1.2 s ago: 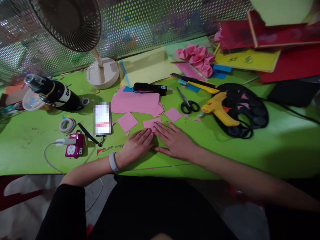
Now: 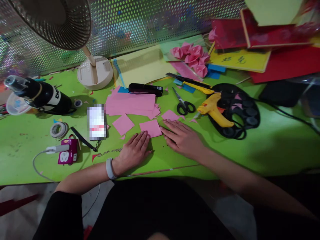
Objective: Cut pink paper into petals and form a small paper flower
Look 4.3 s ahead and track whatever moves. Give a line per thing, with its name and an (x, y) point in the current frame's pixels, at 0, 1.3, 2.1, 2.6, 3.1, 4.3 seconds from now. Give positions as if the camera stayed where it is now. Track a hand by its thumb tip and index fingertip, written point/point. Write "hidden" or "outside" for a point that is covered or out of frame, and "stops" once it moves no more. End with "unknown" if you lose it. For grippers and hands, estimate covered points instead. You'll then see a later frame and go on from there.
yellow and black utility knife: (193, 83) (193, 83) (193, 83) (193, 83) (193, 83) (187, 126)
left hand: (150, 152)/(150, 136) (155, 138)/(148, 147) (150, 140)/(141, 150) (147, 139)/(136, 148) (143, 141)/(133, 150) (152, 158)/(156, 128)
right hand: (165, 136)/(159, 129) (162, 148)/(157, 135) (165, 148)/(158, 137) (150, 137)/(160, 140) (158, 138)/(171, 139) (194, 131)/(187, 124)

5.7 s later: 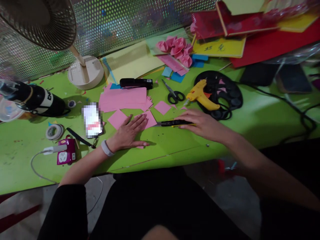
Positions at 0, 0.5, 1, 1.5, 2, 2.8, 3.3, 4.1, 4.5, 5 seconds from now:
small folded pink paper: (149, 120) (149, 120) (149, 120) (145, 123) (117, 124) (120, 124) (126, 107) (151, 89) (145, 77) (139, 65)
pink paper square: (118, 119) (118, 119) (118, 119) (118, 119) hidden hidden (123, 107) hidden hidden hidden
yellow and black utility knife: (175, 123) (167, 126) (162, 135) (176, 66) (179, 73) stops
left hand: (148, 147)/(150, 119) (148, 145)/(148, 114) (148, 142)/(148, 116) (143, 123)/(143, 117) (121, 123)/(118, 118) (122, 126)/(117, 114) (125, 110)/(121, 108) (139, 118)/(134, 112) (141, 122)/(140, 114) (142, 123)/(141, 116)
right hand: (178, 125)/(170, 122) (172, 129)/(164, 125) (171, 134)/(163, 131) (175, 70)/(179, 63) (144, 110)/(139, 106) (138, 124)/(133, 121) (140, 110)/(136, 93) (145, 91)/(145, 93) unknown

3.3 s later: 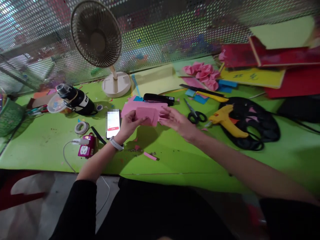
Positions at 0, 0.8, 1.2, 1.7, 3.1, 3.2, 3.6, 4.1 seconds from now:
small folded pink paper: (149, 116) (175, 105) (171, 93) (167, 81) stops
long pink paper strip: (145, 105) (145, 105) (145, 105) (143, 109) (155, 120) (156, 119) (158, 121) (158, 121)
left hand: (146, 119)/(143, 116) (159, 128)/(154, 122) (159, 132)/(159, 125) (159, 133)/(160, 127) (161, 133)/(158, 124) (160, 132)/(157, 123) (158, 128)/(154, 119) (158, 127)/(156, 119)
right hand: (160, 121)/(159, 105) (168, 105)/(168, 106) unknown

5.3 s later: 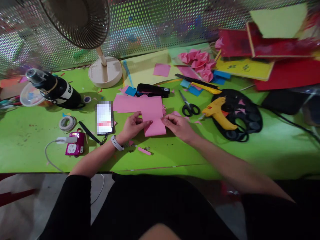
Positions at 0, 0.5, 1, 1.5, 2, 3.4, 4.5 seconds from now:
left hand: (152, 122)/(148, 117) (153, 122)/(147, 116) (155, 126)/(148, 115) (154, 125)/(146, 113) (152, 126)/(148, 118) (148, 160)/(152, 136) (147, 159)/(152, 135)
right hand: (159, 120)/(164, 127) (157, 124)/(165, 129) (158, 122)/(164, 128) (157, 122)/(166, 128) (159, 122)/(160, 124) (151, 152)/(150, 132) (152, 139)/(152, 115)

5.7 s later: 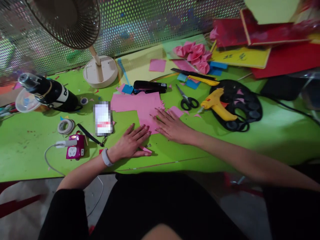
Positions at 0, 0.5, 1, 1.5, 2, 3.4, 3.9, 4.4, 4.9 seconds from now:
yellow and black utility knife: (198, 77) (198, 77) (198, 77) (198, 77) (198, 77) (198, 77) (198, 77) (191, 73) (192, 70)
left hand: (149, 157)/(152, 133) (149, 157)/(153, 133) (149, 133)/(139, 140) (156, 136)/(152, 142) (156, 137)/(152, 142) (145, 137)/(136, 144) (145, 130)/(136, 138) (148, 126)/(145, 118) (147, 127)/(145, 118)
right hand: (156, 130)/(149, 115) (154, 135)/(162, 137) (156, 137)/(164, 136) (156, 137)/(163, 136) (157, 137)/(164, 136) (156, 138)/(165, 136) (165, 123)/(169, 124) (202, 78)/(202, 72) (193, 79)/(199, 69)

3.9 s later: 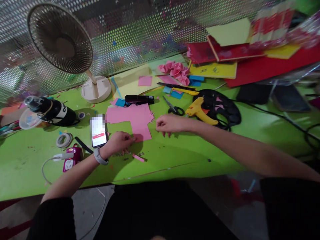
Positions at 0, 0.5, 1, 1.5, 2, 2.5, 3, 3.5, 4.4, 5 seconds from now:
yellow and black utility knife: (180, 89) (175, 86) (176, 84) (168, 125) (171, 127) (167, 137) (169, 141) (162, 141) (175, 125) (173, 109)
left hand: (138, 139)/(130, 147) (141, 135)/(138, 128) (141, 136)/(139, 127) (142, 142)/(141, 127) (142, 153)/(144, 130) (143, 154)/(144, 131) (143, 153)/(145, 131) (144, 153)/(145, 131) (139, 139)/(136, 127) (139, 138)/(140, 127)
right hand: (156, 131)/(159, 132) (185, 90)/(185, 85) (178, 91)/(182, 82) (176, 128)/(170, 122) (180, 131)/(171, 125) (175, 138)/(166, 134) (177, 143)/(167, 140) (173, 146)/(163, 141) (183, 130)/(178, 122) (176, 116)/(172, 107)

